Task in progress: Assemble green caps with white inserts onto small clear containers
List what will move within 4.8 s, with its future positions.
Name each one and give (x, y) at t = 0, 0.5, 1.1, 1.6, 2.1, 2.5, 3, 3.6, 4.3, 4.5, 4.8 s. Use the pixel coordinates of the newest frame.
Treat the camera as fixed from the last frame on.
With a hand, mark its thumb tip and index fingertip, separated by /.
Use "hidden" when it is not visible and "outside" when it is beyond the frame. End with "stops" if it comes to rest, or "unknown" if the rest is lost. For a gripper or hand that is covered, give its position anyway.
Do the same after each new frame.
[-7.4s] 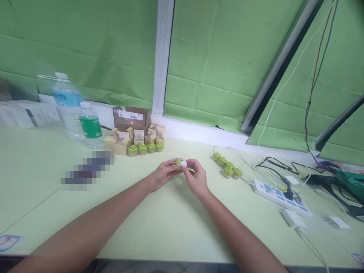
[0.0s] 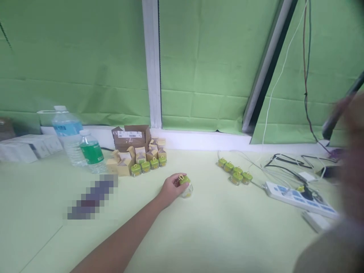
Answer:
green cap with gold loop and white insert: (185, 180) (187, 186) (184, 182) (185, 184) (186, 187) (187, 187) (191, 185) (227, 169) (227, 170) (227, 170) (228, 173)
small clear container: (187, 190) (187, 190) (187, 190) (188, 192) (188, 193) (188, 193) (192, 191) (210, 183) (227, 175) stops
left hand: (189, 185)/(187, 177) (189, 185)/(187, 177) (189, 185)/(186, 176) (189, 187)/(189, 180) (190, 193)/(192, 184) (190, 190)/(192, 187) (190, 193)/(191, 182) (190, 194)/(190, 187) (189, 195)/(190, 188) (189, 194)/(190, 188) (182, 185)/(183, 181)

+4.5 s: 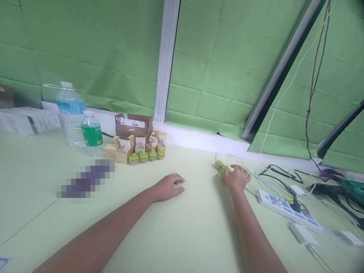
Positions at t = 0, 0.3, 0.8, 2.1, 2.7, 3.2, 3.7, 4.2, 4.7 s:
green cap: (143, 155) (143, 155) (143, 155) (186, 181) (180, 173) (181, 179) (179, 182) hidden hidden
small clear container: (143, 161) (143, 161) hidden (188, 185) hidden hidden (194, 177) stops
white insert: hidden hidden hidden hidden (183, 174) (184, 178) (182, 183) (183, 185) (184, 186)
left hand: (184, 189)/(184, 184) (178, 179)/(179, 176) (154, 160)/(151, 154) (184, 174)/(180, 170) (178, 167)/(173, 166) (182, 174)/(184, 172) (178, 185)/(187, 180) (178, 189)/(184, 188) (179, 189)/(184, 190)
right hand: (226, 169)/(228, 167) (193, 178)/(195, 170) (202, 176)/(205, 170) (179, 192)/(180, 181) (182, 176)/(183, 174) (182, 181)/(182, 177) (183, 188)/(181, 182) (183, 191)/(181, 183) (183, 192)/(184, 187)

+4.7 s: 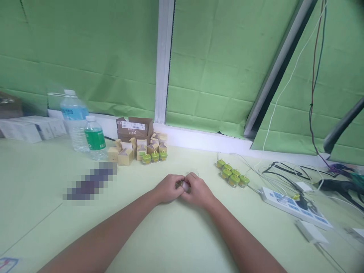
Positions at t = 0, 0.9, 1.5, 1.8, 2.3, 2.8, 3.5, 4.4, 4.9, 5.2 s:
green cap: hidden hidden (181, 182) (182, 182) (182, 181) (183, 181) (172, 173) (174, 174) (176, 174) (178, 176)
white insert: (185, 186) (186, 185) (187, 182) (184, 184) (185, 181) (188, 177) (197, 172) (188, 176) (186, 182) hidden
left hand: (180, 189)/(185, 189) (182, 187)/(190, 186) (180, 179)/(188, 176) (181, 186)/(186, 188) (181, 183)/(185, 186) (184, 188)/(192, 176) (179, 176)/(178, 171) (179, 178)/(181, 169) (181, 177)/(182, 170) (185, 179)/(184, 171)
right hand: (185, 192)/(186, 187) (185, 189)/(187, 184) (186, 187)/(186, 181) (185, 189)/(184, 182) (184, 185)/(184, 180) (187, 182)/(189, 179) (196, 170)/(197, 170) (189, 182)/(189, 174) (187, 183)/(186, 179) (188, 180)/(186, 175)

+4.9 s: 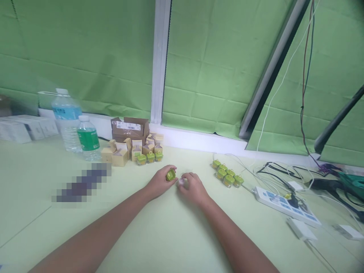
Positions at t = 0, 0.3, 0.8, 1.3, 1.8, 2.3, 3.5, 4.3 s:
green cap: (171, 175) (173, 177) (176, 178) (178, 178) (181, 174) (184, 174) (184, 176) (183, 177)
left hand: (176, 178)/(177, 171) (180, 180)/(179, 172) (180, 183)/(184, 169) (179, 183)/(183, 169) (176, 177)/(181, 173) (180, 176)/(181, 172) (179, 176)/(182, 177) (178, 177)/(181, 179)
right hand: (182, 184)/(181, 179) (183, 181)/(181, 176) (179, 181)/(174, 182) (179, 181)/(177, 181) (183, 177)/(180, 177) (184, 174)/(182, 175) (183, 176)/(184, 180) (183, 177)/(183, 181)

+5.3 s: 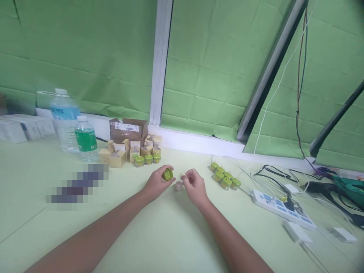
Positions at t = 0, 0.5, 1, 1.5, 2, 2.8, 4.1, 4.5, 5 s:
green cap: (168, 174) (169, 178) (171, 181) (172, 183) (173, 188) (175, 180) (178, 177) (180, 178) (180, 180)
gold loop pin: (183, 176) (177, 180) (177, 181) hidden hidden hidden (171, 179) (175, 174) (175, 175)
left hand: (174, 178)/(173, 170) (173, 181)/(175, 174) (176, 184)/(178, 179) (177, 187)/(180, 180) (175, 189)/(182, 186) (173, 185)/(181, 175) (176, 175)/(176, 173) stops
right hand: (185, 177)/(186, 178) (180, 183)/(177, 180) (178, 183)/(174, 182) (179, 183)/(174, 184) (179, 187)/(175, 193) (180, 183)/(174, 183) (176, 183)/(181, 169) (177, 183)/(177, 174) (176, 183)/(178, 173)

